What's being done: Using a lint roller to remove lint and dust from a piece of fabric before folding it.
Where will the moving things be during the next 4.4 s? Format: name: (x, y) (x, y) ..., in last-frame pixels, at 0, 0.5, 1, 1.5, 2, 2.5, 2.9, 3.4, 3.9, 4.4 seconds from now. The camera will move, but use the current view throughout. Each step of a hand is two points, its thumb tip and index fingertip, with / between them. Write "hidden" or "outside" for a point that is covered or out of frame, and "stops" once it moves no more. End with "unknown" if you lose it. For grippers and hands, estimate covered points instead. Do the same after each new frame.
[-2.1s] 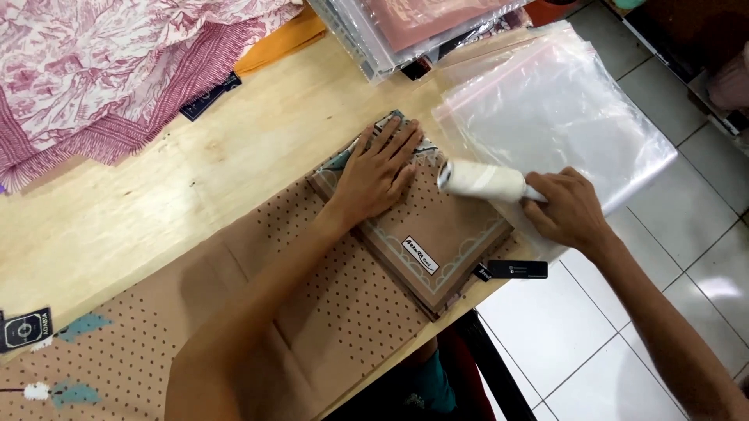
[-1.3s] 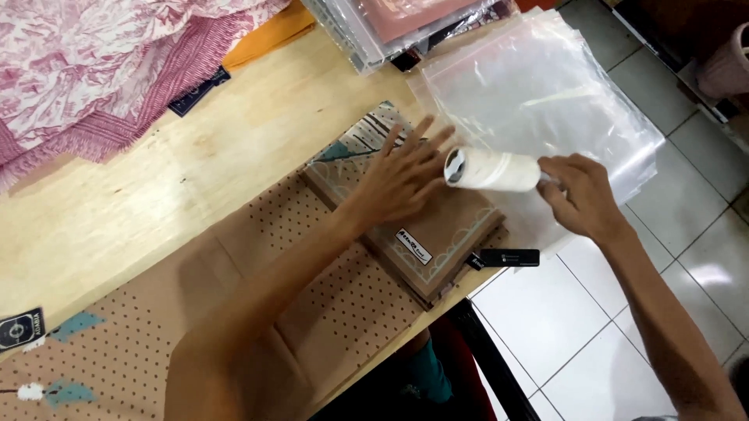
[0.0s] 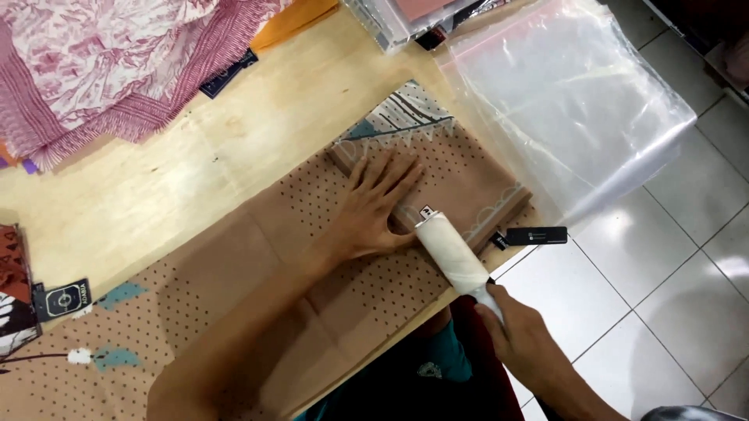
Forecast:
white lint roller: (460, 264) (532, 216) (486, 242) (494, 232) (484, 236) (538, 198) (480, 237) (426, 305) (520, 219) (533, 183)
left hand: (427, 240)/(425, 166) (427, 245)/(424, 165) (457, 267)/(443, 172) (452, 274)/(441, 170) (453, 272)/(443, 171) (452, 267)/(442, 169) (462, 178)/(488, 154) (464, 182)/(490, 157) (476, 291)/(494, 235) (430, 217)/(445, 185)
right hand: (479, 312)/(478, 296) (541, 259)/(543, 254) (503, 296)/(500, 285) (515, 274)/(512, 260) (507, 280)/(502, 260) (548, 247)/(551, 236) (501, 286)/(503, 261) (463, 341)/(459, 308) (540, 265)/(554, 258) (546, 231)/(561, 214)

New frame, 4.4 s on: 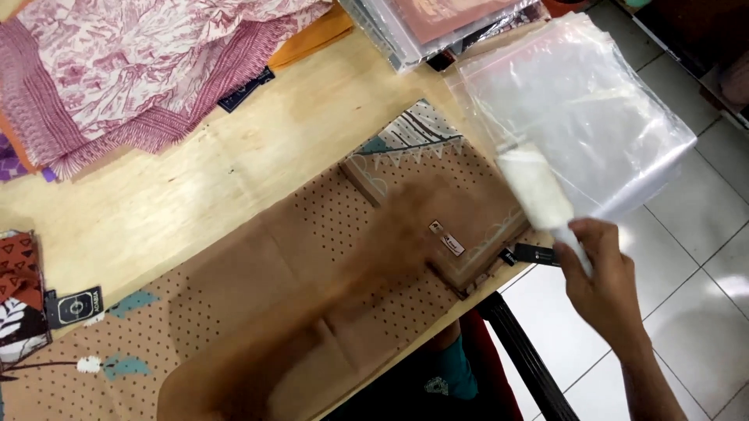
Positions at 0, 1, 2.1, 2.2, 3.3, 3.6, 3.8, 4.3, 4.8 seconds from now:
white lint roller: (543, 200) (431, 141) (485, 142) (488, 150) (408, 177) (419, 217) (447, 275) (511, 231) (531, 239)
left hand: (444, 231)/(459, 200) (415, 195)/(380, 133) (432, 145)/(447, 114) (432, 144)/(447, 113) (405, 139)/(431, 119) (404, 138)/(429, 117) (407, 145)/(428, 115) (444, 174)/(446, 126) (451, 253)/(450, 181)
right hand: (557, 247)/(572, 230) (448, 172)/(456, 163) (522, 151)/(516, 140) (524, 157)/(516, 147) (444, 179)/(434, 170) (454, 212)/(442, 207) (481, 266)/(459, 252) (536, 284)/(531, 259) (542, 290)/(553, 285)

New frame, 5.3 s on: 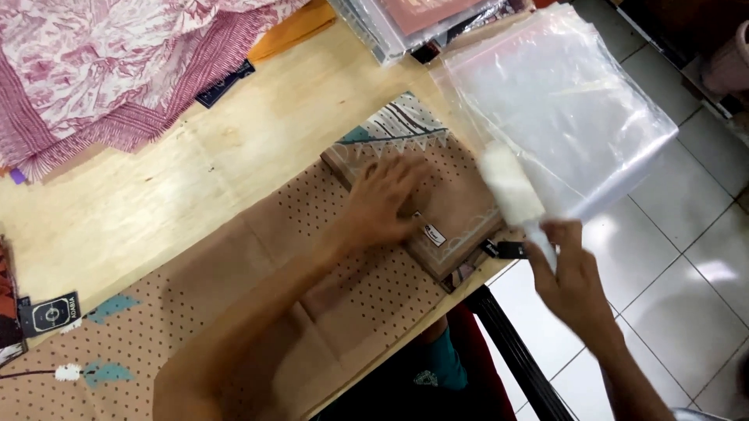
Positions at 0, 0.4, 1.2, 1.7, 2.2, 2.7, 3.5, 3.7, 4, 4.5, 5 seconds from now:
white lint roller: (517, 199) (483, 138) (487, 185) (477, 180) (530, 152) (498, 162) (513, 209) (530, 214) (515, 225) (449, 268) (440, 184)
left hand: (416, 212)/(431, 166) (417, 132)/(439, 103) (422, 129)/(439, 104) (425, 131)/(433, 102) (428, 127)/(431, 104) (465, 198)/(468, 145) (466, 230)/(474, 145) (466, 234)/(472, 146) (457, 185)/(459, 122) (423, 196)/(434, 149) (390, 192)/(371, 143)
right hand: (527, 247)/(541, 230) (518, 157)/(513, 140) (529, 178)/(522, 174) (508, 169)/(494, 161) (538, 163)/(536, 148) (505, 197)/(516, 192) (524, 253)/(531, 245) (541, 260)/(548, 257) (522, 284)/(531, 262) (478, 319)/(481, 306) (451, 226)/(467, 215)

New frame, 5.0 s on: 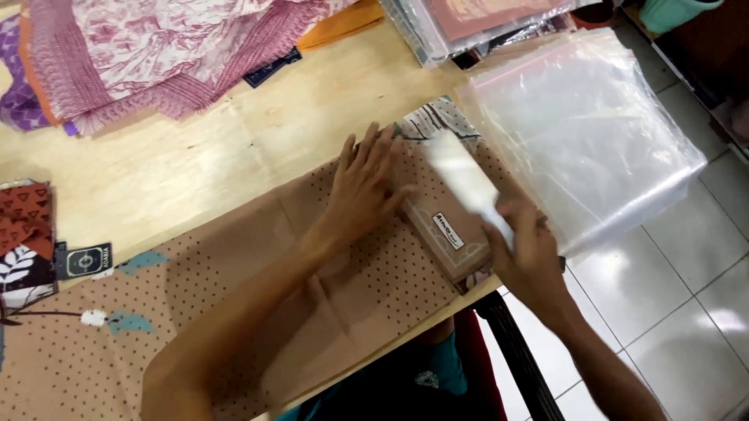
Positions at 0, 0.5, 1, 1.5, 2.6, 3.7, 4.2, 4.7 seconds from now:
white lint roller: (470, 185) (452, 126) (484, 105) (403, 165) (301, 222) (357, 350) (418, 314) (451, 294)
left hand: (419, 188)/(407, 139) (406, 201)/(393, 152) (406, 198)/(393, 150) (336, 221)/(314, 171) (318, 266)/(265, 190) (339, 371)/(304, 288) stops
right hand: (476, 227)/(492, 218) (466, 160)/(476, 154) (492, 146)/(508, 133) (421, 200)/(430, 186) (327, 260)/(335, 247) (379, 413)/(381, 385) (427, 382)/(438, 355) (456, 353)/(468, 332)

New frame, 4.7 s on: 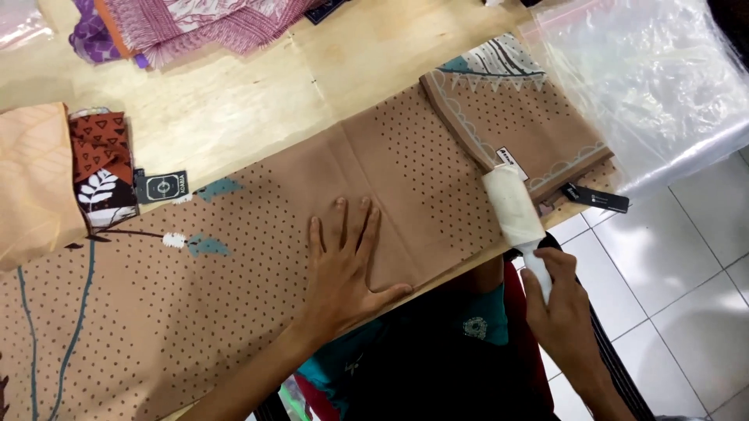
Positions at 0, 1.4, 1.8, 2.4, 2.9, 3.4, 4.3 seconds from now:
white lint roller: (518, 221) (412, 115) (385, 137) (405, 116) (359, 149) (407, 115) (436, 144)
left hand: (415, 288)/(380, 206) (352, 190)/(313, 130) (369, 184)/(350, 128) (368, 199)/(342, 131) (369, 200)/(341, 134) (369, 200)/(332, 130) (370, 215)/(337, 127)
right hand: (524, 275)/(535, 256) (430, 158)/(431, 145) (407, 177)/(410, 163) (427, 159)/(428, 143) (389, 186)/(389, 169) (420, 164)/(422, 145) (450, 188)/(453, 171)

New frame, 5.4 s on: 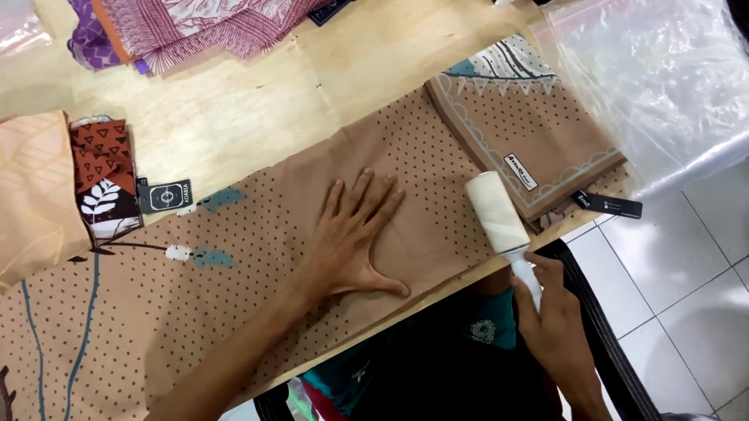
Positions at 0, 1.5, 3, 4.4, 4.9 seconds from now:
white lint roller: (503, 227) (393, 132) (446, 143) (408, 133) (410, 127)
left hand: (410, 299)/(404, 189) (373, 211)/(338, 138) (167, 248)/(105, 213) (391, 198)/(361, 131) (390, 198)/(354, 126)
right hand: (512, 284)/(520, 262) (417, 173)/(417, 160) (461, 188)/(467, 167) (426, 177)/(433, 163) (435, 165)/(440, 150)

